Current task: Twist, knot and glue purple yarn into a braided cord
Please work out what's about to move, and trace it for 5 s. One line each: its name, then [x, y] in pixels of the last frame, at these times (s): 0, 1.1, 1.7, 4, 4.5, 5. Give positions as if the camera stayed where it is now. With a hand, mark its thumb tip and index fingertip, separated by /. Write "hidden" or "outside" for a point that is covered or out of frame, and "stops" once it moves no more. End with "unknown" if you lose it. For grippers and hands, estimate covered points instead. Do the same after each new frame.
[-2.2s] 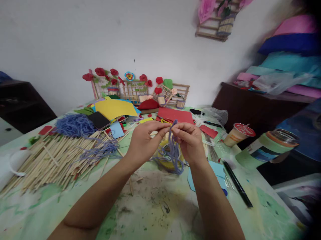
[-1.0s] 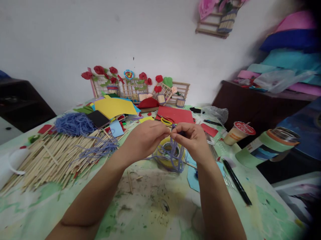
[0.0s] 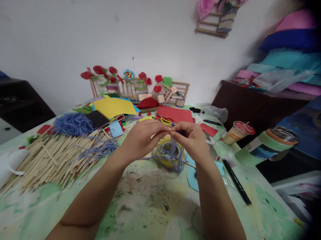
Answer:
purple yarn strands: [174, 151] [174, 151] [177, 148] [154, 149] [149, 150] [157, 157]
left hand: [167, 132]/[170, 132] [167, 133]/[166, 135] [168, 128]/[164, 132] [155, 114]/[150, 118] [155, 114]/[151, 118] [169, 130]/[166, 131]
right hand: [170, 133]/[170, 135] [170, 133]/[169, 135] [177, 129]/[175, 130] [156, 157]/[156, 154] unknown

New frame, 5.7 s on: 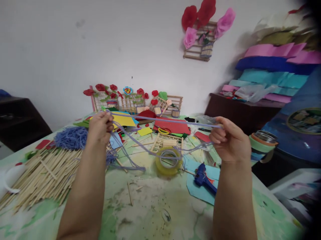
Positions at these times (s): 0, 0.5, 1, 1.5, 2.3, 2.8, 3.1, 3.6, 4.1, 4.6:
purple yarn strands: [160, 120] [165, 132] [159, 159] [155, 163] [168, 156] [160, 165] [159, 164] [161, 167] stops
left hand: [113, 113]/[110, 115] [100, 115]/[100, 118] [169, 136]/[166, 137] [164, 138]/[165, 139] [169, 147]/[170, 150] [164, 132]/[165, 130] [164, 134]/[162, 136] [162, 132]/[160, 136] [162, 133]/[161, 139] [161, 142]/[163, 139]
right hand: [222, 121]/[218, 120] [264, 127]/[255, 126] [162, 139]/[161, 141] [164, 141]/[165, 147] [173, 131]/[172, 135] [164, 135]/[166, 141] [160, 138]/[163, 147] [160, 140]/[161, 148] [162, 136]/[163, 142] [162, 137]/[163, 143]

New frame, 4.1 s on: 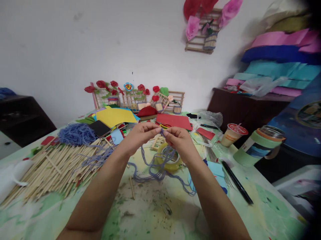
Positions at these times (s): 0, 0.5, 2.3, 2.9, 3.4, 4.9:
purple yarn strands: [162, 163] [162, 164] [141, 159] [154, 156] [155, 154] [153, 159]
left hand: [162, 129]/[161, 134] [162, 138]/[163, 134] [143, 114]/[137, 120] [168, 129]/[166, 133] [168, 131]/[166, 136] [164, 134]/[166, 136]

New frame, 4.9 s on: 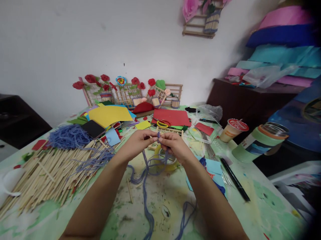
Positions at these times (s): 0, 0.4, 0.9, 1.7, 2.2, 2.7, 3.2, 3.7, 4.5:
purple yarn strands: [147, 167] [147, 167] [145, 156] [148, 162] [151, 163] [152, 161] [157, 161] [159, 165] [151, 166]
left hand: [160, 138]/[162, 139] [156, 138]/[156, 138] [139, 124]/[137, 125] [162, 135]/[160, 135] [164, 145]/[165, 137] [162, 143]/[164, 131] [161, 142]/[159, 145] [162, 143]/[162, 143] [159, 135]/[158, 137]
right hand: [158, 139]/[161, 144] [158, 138]/[161, 144] [149, 176]/[154, 180] [158, 136]/[157, 133] [162, 137]/[169, 144] [161, 140]/[165, 144] [164, 135]/[167, 138] [162, 132]/[165, 138] [158, 136]/[160, 143]

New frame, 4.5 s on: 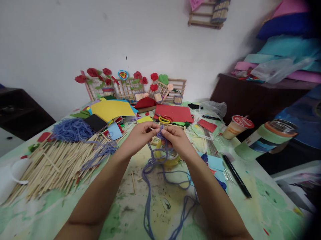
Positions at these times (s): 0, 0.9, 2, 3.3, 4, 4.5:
left hand: [162, 130]/[160, 131] [164, 137]/[163, 138] [163, 134]/[162, 135] [162, 129]/[162, 130] [163, 132]/[162, 134] [163, 134]/[162, 134]
right hand: [160, 130]/[162, 138] [164, 129]/[167, 132] [162, 132]/[161, 129] [162, 131]/[164, 131] [163, 133]/[165, 135] [163, 133]/[165, 135]

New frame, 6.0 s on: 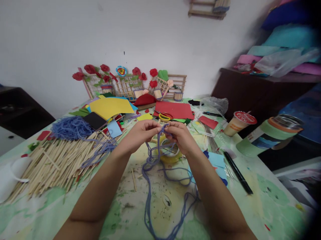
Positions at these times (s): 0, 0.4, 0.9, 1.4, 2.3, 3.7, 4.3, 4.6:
right hand: [165, 128]/[167, 131] [164, 129]/[167, 131] [159, 133]/[160, 132] [160, 135]/[161, 133] [164, 124]/[165, 132] [164, 124]/[165, 129] [162, 130]/[164, 128] [163, 131]/[164, 129]

